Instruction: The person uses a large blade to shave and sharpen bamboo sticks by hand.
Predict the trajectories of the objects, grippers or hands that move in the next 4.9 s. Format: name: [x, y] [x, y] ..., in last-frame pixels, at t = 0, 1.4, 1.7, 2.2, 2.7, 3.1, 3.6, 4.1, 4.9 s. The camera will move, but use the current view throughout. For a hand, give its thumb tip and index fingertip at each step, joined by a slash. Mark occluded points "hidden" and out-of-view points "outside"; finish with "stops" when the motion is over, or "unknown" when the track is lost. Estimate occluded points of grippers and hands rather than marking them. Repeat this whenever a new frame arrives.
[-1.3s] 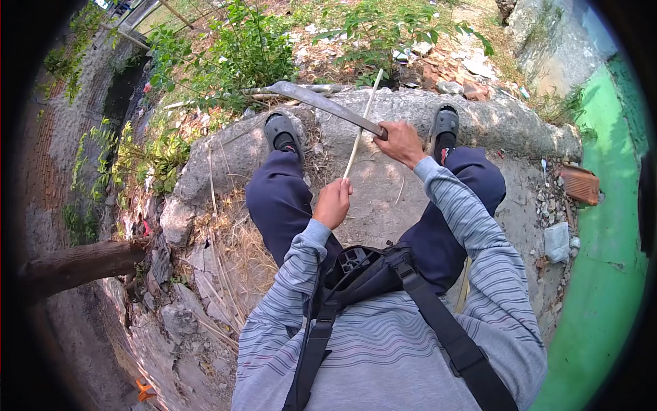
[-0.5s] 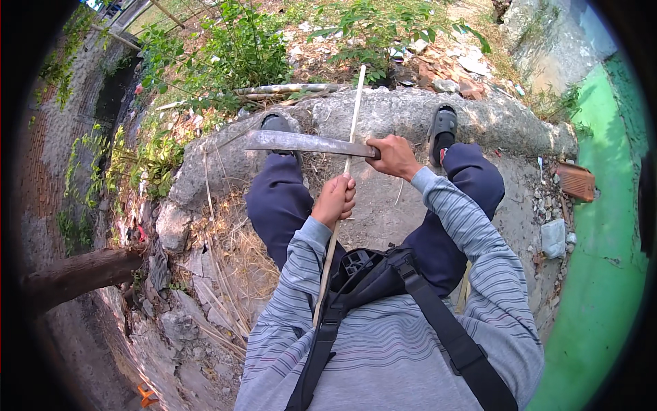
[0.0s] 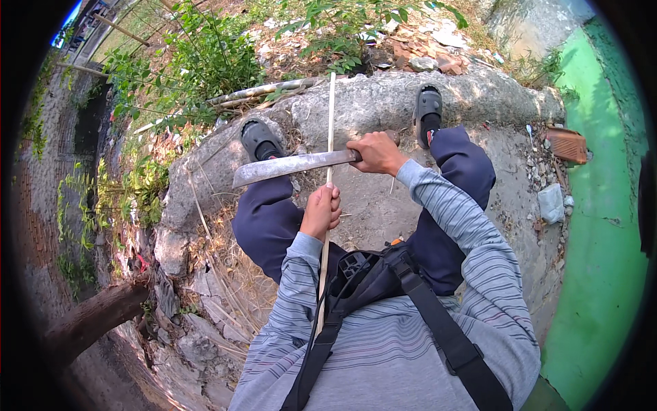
machete with wooden handle: [308, 161] [300, 147] [301, 149] [295, 151] [295, 152] [294, 145] [296, 136] [296, 145] [292, 150]
left hand: [330, 183]/[334, 196] [334, 179]/[338, 196] [330, 170]/[333, 186] [328, 173]/[330, 195] [338, 171]/[345, 192] [339, 176]/[337, 189] [338, 180]/[337, 193] [340, 183]/[339, 196] [344, 187]/[336, 188]
right hand: [353, 161]/[359, 153] [346, 156]/[349, 149] [352, 158]/[354, 150] [350, 163]/[351, 152] [350, 159]/[353, 153] [349, 162]/[350, 155] [348, 157]/[351, 152] [351, 156]/[352, 150] [345, 171]/[348, 166]

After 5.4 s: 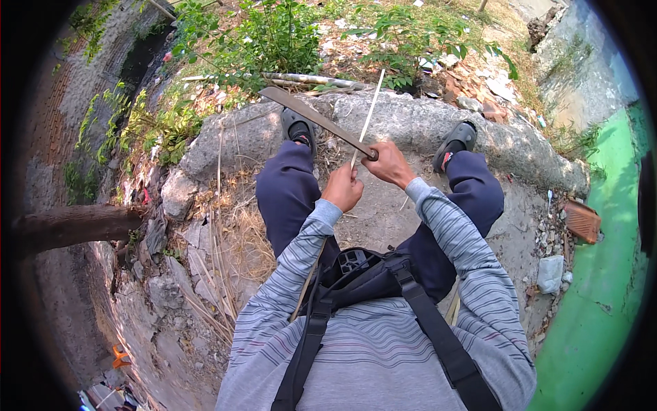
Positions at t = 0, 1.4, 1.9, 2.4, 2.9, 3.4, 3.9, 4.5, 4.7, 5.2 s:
machete with wooden handle: [324, 122] [354, 95] [378, 77] [387, 69] [324, 130] [327, 126] [344, 106] [319, 130] [320, 141] [326, 147]
thin bamboo stick: [347, 183] [346, 194] [347, 208] [340, 198] [350, 184] [348, 185] [349, 190] [341, 184] stops
left hand: [358, 180]/[351, 178] [356, 199]/[348, 195] [354, 220]/[347, 217] [348, 197]/[347, 199] [363, 177]/[354, 179] [359, 181]/[349, 184] [359, 190]/[350, 189] [363, 182]/[347, 181] [365, 174]/[349, 179] [365, 180]/[346, 182]
right hand: [366, 158]/[369, 154] [382, 138]/[386, 137] [399, 119]/[404, 120] [396, 128]/[401, 127] [368, 166]/[369, 159] [370, 164]/[371, 159] [378, 151]/[381, 147] [363, 170]/[364, 161] [368, 165]/[368, 152] [370, 163]/[375, 153]

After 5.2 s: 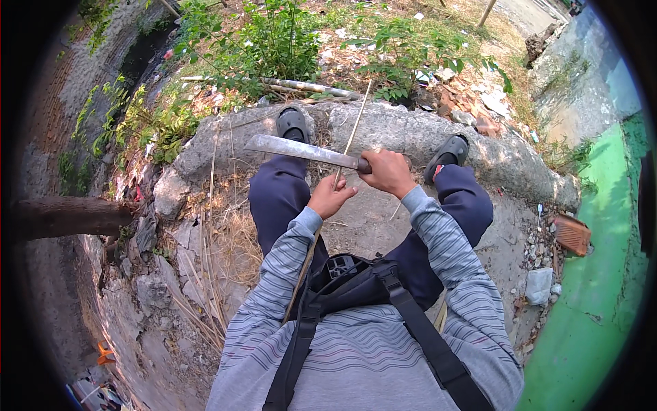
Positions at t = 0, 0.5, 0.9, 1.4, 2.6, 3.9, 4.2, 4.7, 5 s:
machete with wooden handle: [320, 154] [310, 152] [309, 150] [323, 127] [332, 117] [364, 110] [375, 109] [387, 96] [360, 99]
thin bamboo stick: [333, 189] [333, 186] [334, 185] [338, 183] [333, 196] [328, 212] [332, 219] [332, 219] [329, 205]
left hand: [357, 189]/[338, 190] [347, 186]/[337, 185] [343, 187]/[335, 187] [348, 189]/[339, 187] [345, 198]/[336, 197] [340, 219]/[329, 217] [343, 228]/[332, 224] [343, 234]/[330, 231] [348, 207]/[332, 207]
right hand: [362, 172]/[368, 162] [353, 184]/[357, 181] [353, 181]/[356, 179] [359, 167]/[362, 165] [363, 160]/[367, 156] [384, 154]/[389, 152] [392, 151]/[397, 150] [397, 143]/[402, 145] [378, 153]/[384, 152]

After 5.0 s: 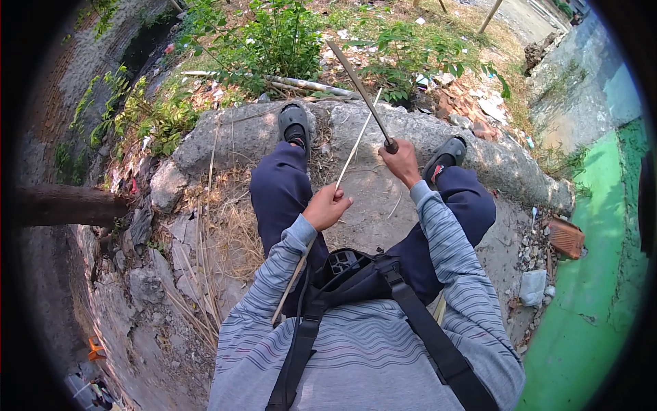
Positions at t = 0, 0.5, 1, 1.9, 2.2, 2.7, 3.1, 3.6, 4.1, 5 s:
machete with wooden handle: [365, 97] [318, 135] [314, 142] [316, 137] [316, 138] [318, 135] [316, 136] [333, 112] [332, 113] [316, 139]
thin bamboo stick: [333, 197] [344, 181] [341, 185] [336, 189] [336, 189] [338, 189] [338, 193] [337, 200] [335, 193] [333, 193]
left hand: [351, 200]/[335, 200] [353, 186]/[344, 181] [346, 188]/[343, 182] [344, 177]/[348, 185] [344, 175]/[346, 186] [347, 178]/[343, 189] [345, 180]/[341, 193] [347, 183]/[342, 200] [344, 176]/[338, 192] [348, 172]/[343, 192]
right hand: [381, 149]/[386, 149] [357, 178]/[360, 172] [354, 178]/[353, 172] [359, 175]/[359, 171] [358, 175]/[357, 170] [356, 172]/[358, 168] [353, 175]/[358, 173] [359, 162]/[366, 163] [360, 162]/[366, 162] [351, 176]/[358, 175]

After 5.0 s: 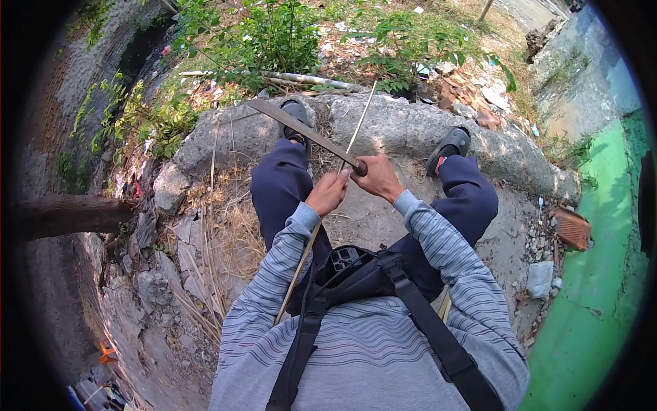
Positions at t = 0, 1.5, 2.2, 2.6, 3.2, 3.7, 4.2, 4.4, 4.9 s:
machete with wooden handle: [313, 136] [334, 118] [316, 140] [327, 125] [352, 103] [339, 109] [345, 109] [358, 100] [353, 107]
thin bamboo stick: [333, 191] [334, 198] [333, 198] [337, 200] [338, 199] [331, 200] [335, 202] stops
left hand: [347, 169]/[343, 190] [344, 188]/[335, 196] [342, 190]/[332, 194] [346, 191]/[335, 197] [346, 195]/[335, 201] [343, 191]/[332, 197] [345, 193]/[334, 200] stops
right hand: [351, 173]/[358, 171] [356, 166]/[366, 166] [353, 174]/[361, 173] [360, 163]/[370, 163] [366, 153]/[376, 155] [366, 154]/[376, 153] [370, 151]/[380, 151] [375, 147]/[384, 148] [377, 150]/[383, 150]

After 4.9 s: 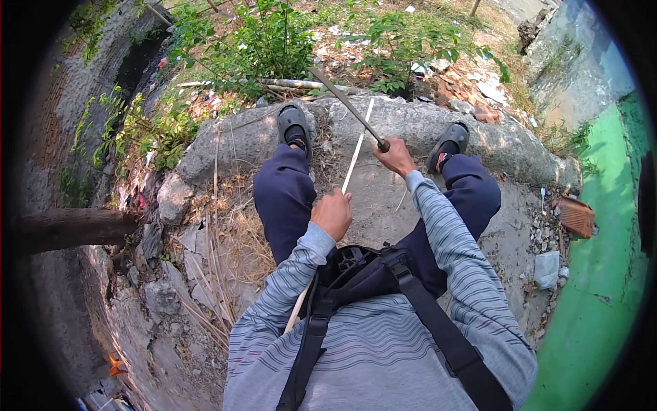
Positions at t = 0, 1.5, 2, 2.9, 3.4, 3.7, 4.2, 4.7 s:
machete with wooden handle: [352, 109] [373, 109] [406, 82] [471, 105] [454, 88] [363, 119] [346, 135] [343, 132]
thin bamboo stick: [339, 203] [337, 213] [347, 199] [387, 166] [365, 168] [359, 171] [354, 177] [348, 182]
left hand: [349, 196]/[338, 203] [350, 201]/[339, 208] [361, 188]/[350, 194] [380, 164]/[386, 174] [372, 159]/[370, 179] [369, 162]/[368, 178] [365, 166]/[361, 182] [359, 168]/[353, 180]
right hand: [378, 150]/[384, 150] [388, 150]/[393, 151] [391, 117]/[391, 119] [458, 95]/[451, 90] [424, 120]/[419, 117] [397, 163]/[395, 161] [386, 167]/[386, 162] [385, 162]/[385, 159]

